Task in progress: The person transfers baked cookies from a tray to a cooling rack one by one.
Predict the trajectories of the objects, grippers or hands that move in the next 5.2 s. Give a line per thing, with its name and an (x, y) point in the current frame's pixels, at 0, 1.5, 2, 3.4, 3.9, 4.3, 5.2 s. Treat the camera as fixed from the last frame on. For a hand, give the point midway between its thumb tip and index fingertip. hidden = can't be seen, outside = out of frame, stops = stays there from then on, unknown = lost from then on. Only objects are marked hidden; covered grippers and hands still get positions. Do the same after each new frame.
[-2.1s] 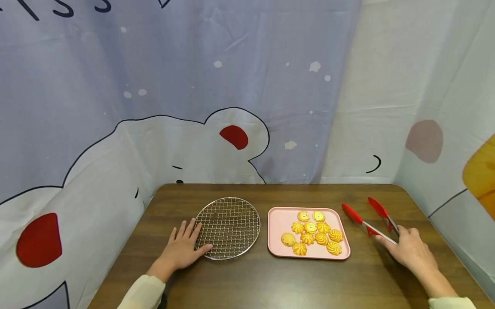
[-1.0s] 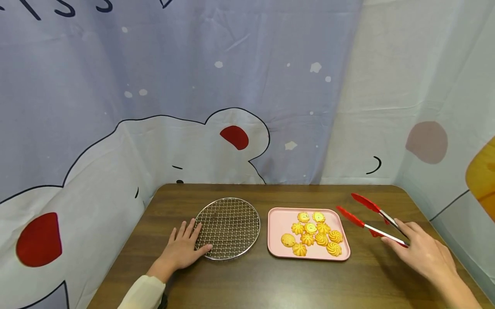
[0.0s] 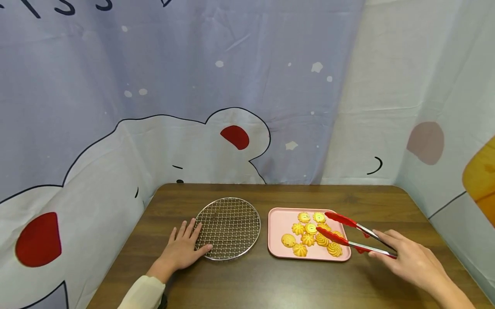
red-tipped metal tongs: (357, 236) (324, 246) (319, 244) (316, 242) (311, 237) (305, 230) (285, 222)
round golden cookie: (288, 240) (288, 240) (288, 240) (285, 238) (281, 233) (274, 227) (256, 222)
right hand: (364, 242) (332, 249) (323, 245) (322, 245) (318, 239) (311, 232) (290, 223)

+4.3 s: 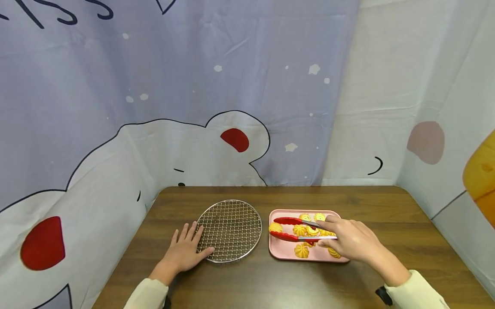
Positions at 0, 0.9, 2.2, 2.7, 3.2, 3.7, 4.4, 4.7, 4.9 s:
red-tipped metal tongs: (306, 231) (286, 223) (256, 224) (256, 226) (259, 223) (281, 219) (311, 223) (320, 226) (323, 228)
round golden cookie: (275, 228) (257, 223) (231, 226) stops
right hand: (312, 233) (291, 224) (261, 224) (260, 225) (265, 223) (287, 221) (318, 224) (326, 228) (330, 231)

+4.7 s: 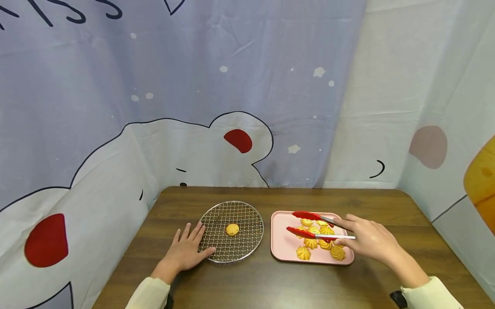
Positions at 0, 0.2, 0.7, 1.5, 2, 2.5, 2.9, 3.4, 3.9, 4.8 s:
red-tipped metal tongs: (323, 228) (326, 230) (329, 234) (327, 233) (326, 233) (325, 231) (318, 229) (308, 225) (297, 222) (276, 222)
star-shaped piped cookie: (301, 231) (301, 231) (301, 231) (301, 231) (300, 231) (298, 228) (290, 226) (282, 223) (270, 221) (251, 223)
right hand: (329, 230) (332, 233) (336, 237) (332, 234) (332, 234) (331, 233) (323, 229) (313, 225) (302, 223) (279, 223)

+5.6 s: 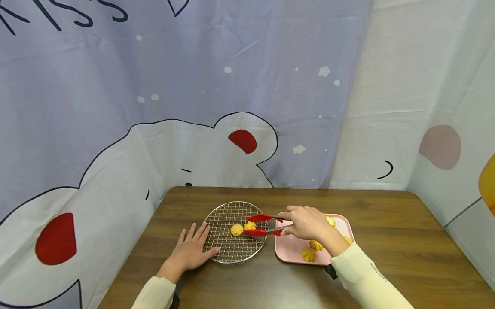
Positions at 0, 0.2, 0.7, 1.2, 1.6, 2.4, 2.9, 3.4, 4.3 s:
red-tipped metal tongs: (273, 225) (273, 225) (281, 224) (300, 221) (316, 223) (335, 227) (341, 228) (339, 226) (337, 226)
right hand: (277, 225) (277, 225) (283, 224) (305, 223) (321, 224) (340, 230) (346, 231) (344, 228) (341, 229)

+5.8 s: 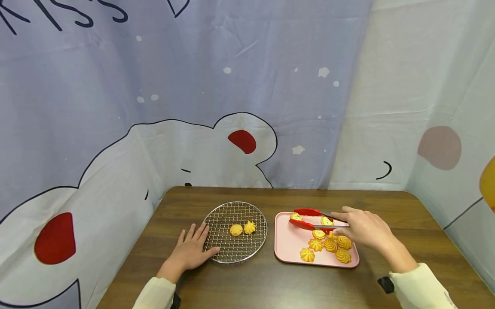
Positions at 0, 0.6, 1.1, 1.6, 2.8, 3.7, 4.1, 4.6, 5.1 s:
red-tipped metal tongs: (322, 221) (307, 217) (294, 213) (282, 212) (273, 213) (284, 213) (291, 213) (305, 214) (315, 217)
swirled ring cookie: (296, 217) (281, 213) (268, 211) (259, 212) (251, 214) stops
right hand: (326, 223) (312, 218) (298, 214) (287, 213) (276, 214) (288, 213) (296, 213) (309, 216) (320, 219)

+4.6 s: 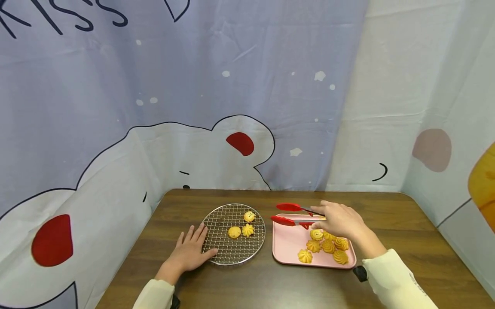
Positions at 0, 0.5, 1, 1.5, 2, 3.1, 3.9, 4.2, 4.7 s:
red-tipped metal tongs: (302, 215) (313, 218) (324, 222) (335, 225) (344, 229) (353, 229) (349, 227) stops
right hand: (306, 217) (318, 220) (329, 226) (340, 230) (349, 233) (357, 232) (352, 230) stops

